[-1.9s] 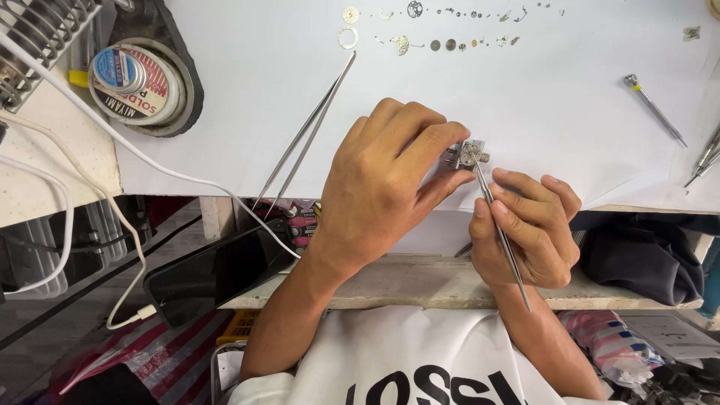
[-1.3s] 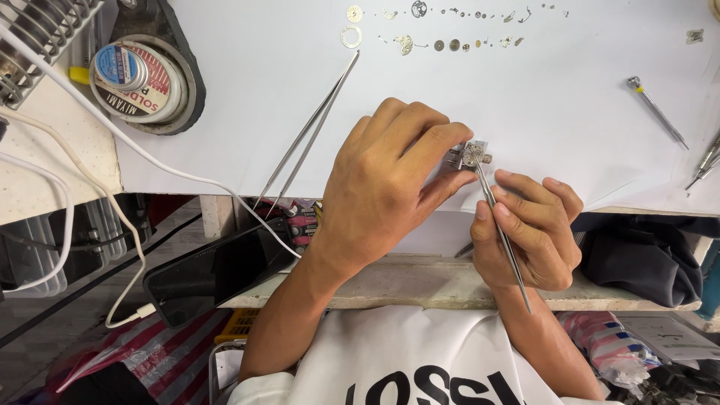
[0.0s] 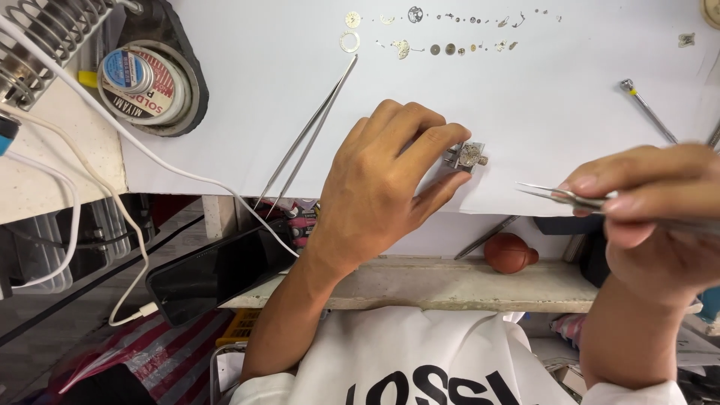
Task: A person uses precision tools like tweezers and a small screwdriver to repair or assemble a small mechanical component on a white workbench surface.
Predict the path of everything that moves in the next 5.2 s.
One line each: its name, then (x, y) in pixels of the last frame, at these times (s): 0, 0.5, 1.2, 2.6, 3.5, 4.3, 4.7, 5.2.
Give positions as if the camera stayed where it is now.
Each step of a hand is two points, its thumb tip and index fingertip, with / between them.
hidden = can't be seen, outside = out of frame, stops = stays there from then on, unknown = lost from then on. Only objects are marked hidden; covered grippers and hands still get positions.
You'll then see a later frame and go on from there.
steel fine-tip tweezers: (619, 209) (600, 137) (593, 130) (519, 243) (514, 239) (514, 238) (514, 238) (520, 242)
left hand: (470, 161)/(458, 141) (469, 158)/(459, 141) (468, 155)/(458, 141) (469, 158)/(461, 142) (468, 159)/(456, 142) (466, 158)/(458, 141) (465, 159)/(457, 142) (468, 170)/(466, 159)
right hand: (629, 225)/(616, 206) (536, 137)/(563, 126) (517, 134)/(540, 128) (494, 203)/(516, 220) (492, 201)/(512, 220) (492, 199)/(512, 221) (493, 201)/(512, 219) (497, 206)/(519, 222)

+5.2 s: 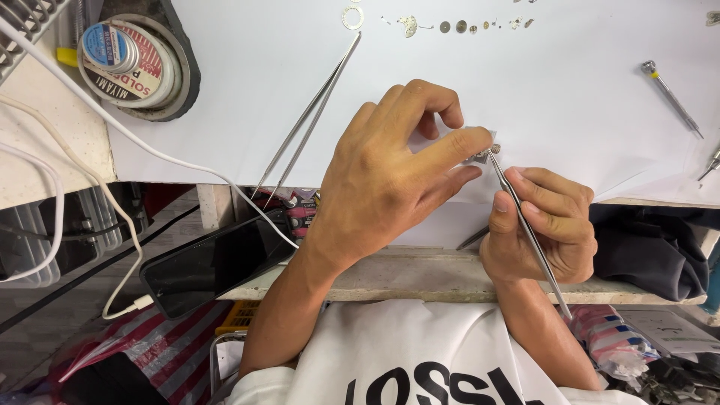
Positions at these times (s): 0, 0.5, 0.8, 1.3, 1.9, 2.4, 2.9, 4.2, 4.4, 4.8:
steel fine-tip tweezers: (530, 234) (529, 235) (534, 236) (531, 235) (530, 234) (530, 233) (528, 233) (542, 243) (551, 242) (562, 245)
left hand: (476, 158)/(477, 146) (476, 153)/(481, 149) (483, 155)/(476, 131) (476, 146)/(468, 132) (478, 146)/(467, 131) (478, 146)/(467, 131) (477, 146)/(467, 131) (478, 148)/(471, 131) (459, 136)/(476, 142) (431, 128)/(480, 151)
right hand: (506, 196)/(529, 213) (505, 194)/(527, 211) (508, 196)/(534, 217) (506, 195)/(530, 213) (506, 195)/(528, 212) (504, 192)/(527, 212) (504, 192)/(527, 212) (514, 205)/(544, 220) (525, 207)/(555, 222) (534, 207)/(563, 224)

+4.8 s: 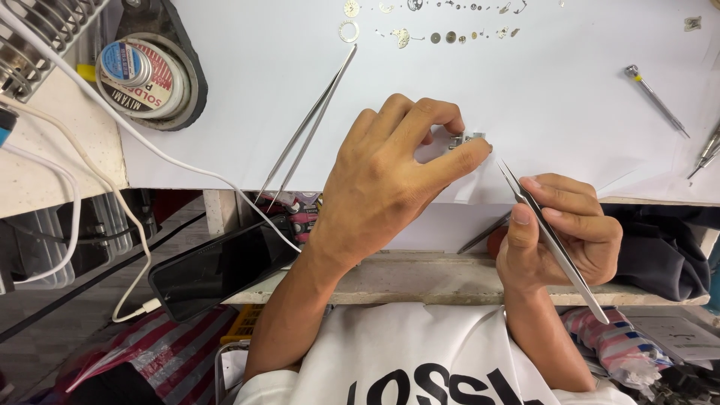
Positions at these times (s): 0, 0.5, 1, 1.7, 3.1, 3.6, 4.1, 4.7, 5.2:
steel fine-tip tweezers: (554, 242) (615, 257) (537, 227) (543, 233) (535, 230) (555, 231) (648, 107) (643, 85) (653, 91)
left hand: (422, 131)/(468, 151) (460, 148)/(468, 137) (475, 154)/(463, 131) (474, 150)/(461, 131) (476, 152)/(461, 129) (475, 150)/(463, 130) (472, 151)/(466, 129) stops
right hand: (525, 205)/(554, 222) (582, 230)/(609, 216) (510, 193)/(529, 203) (507, 195)/(525, 202) (504, 190)/(520, 201) (516, 201)/(543, 204) (578, 74)/(609, 63) (569, 57)/(593, 51) (582, 62)/(613, 48)

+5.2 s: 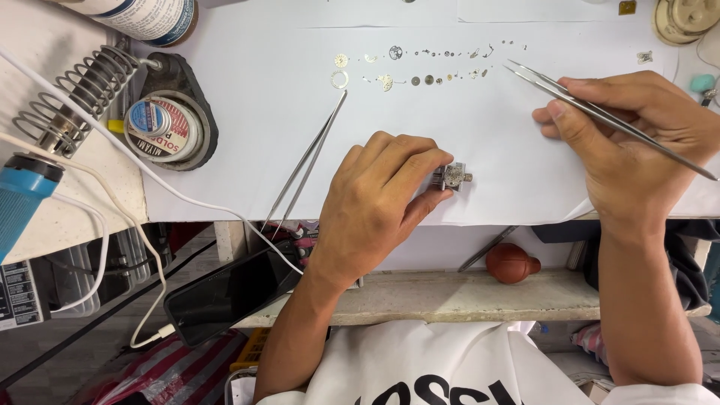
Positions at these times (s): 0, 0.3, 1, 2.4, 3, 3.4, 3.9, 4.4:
steel fine-tip tweezers: (611, 119) (603, 115) (598, 115) (516, 242) (524, 244) (524, 245) (518, 241) (615, 228)
right hand: (547, 95)/(572, 83) (535, 96)/(561, 84) (529, 94)/(556, 82) (488, 216)/(502, 222) (491, 216)/(509, 222) (491, 216)/(509, 222) (489, 215)/(505, 221) (599, 235)/(621, 220)

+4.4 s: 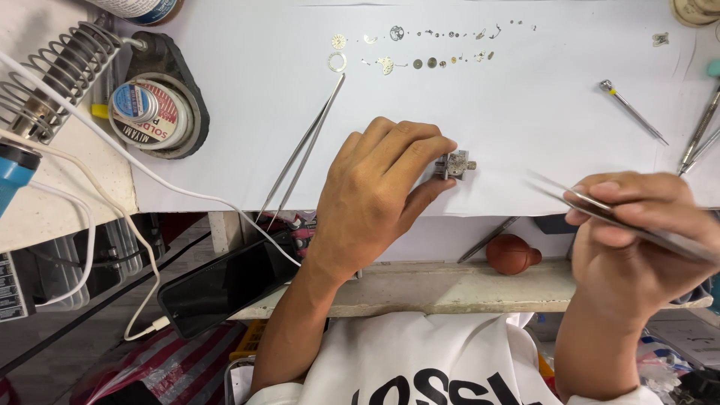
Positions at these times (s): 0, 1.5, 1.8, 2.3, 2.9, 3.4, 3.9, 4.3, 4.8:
steel fine-tip tweezers: (624, 222) (597, 142) (604, 143) (599, 138) (598, 139) (600, 198) (530, 242) (527, 243) (524, 244)
left hand: (457, 170)/(449, 148) (454, 173)/(437, 154) (440, 166)/(444, 148) (441, 162)/(445, 147) (442, 162)/(445, 147) (448, 166)/(444, 151) stops
right hand: (607, 228)/(631, 213) (560, 150)/(573, 135) (548, 149)/(567, 142) (537, 141)/(562, 143) (532, 141)/(561, 142) (542, 180)/(566, 179) (504, 207)/(520, 225) (499, 210)/(519, 226) (507, 205)/(517, 228)

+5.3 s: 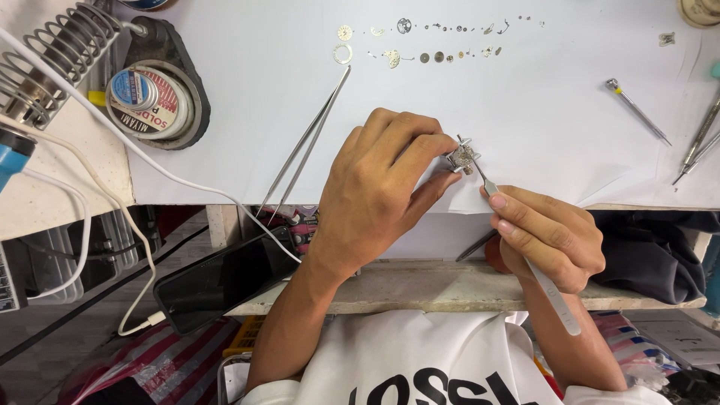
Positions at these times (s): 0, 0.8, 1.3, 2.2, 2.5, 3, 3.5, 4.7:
steel fine-tip tweezers: (525, 243) (519, 252) outside (602, 155) stops
small screwdriver with yellow band: (638, 111) (638, 111) (638, 111) (659, 108) (706, 142) (583, 129) (529, 162) (476, 177)
left hand: (459, 162)/(448, 150) (457, 164)/(448, 150) (458, 166)/(446, 151) (467, 172)/(452, 144) (469, 173)/(450, 143) (467, 172)/(446, 145) (470, 174)/(447, 146) (465, 171)/(444, 146)
right hand: (501, 215)/(508, 225) (502, 214)/(509, 225) (718, 200)/(702, 191) (653, 95)/(646, 75) (647, 133)/(663, 111) (546, 135)/(668, 70) (491, 153)/(580, 121) (482, 151)/(537, 156)

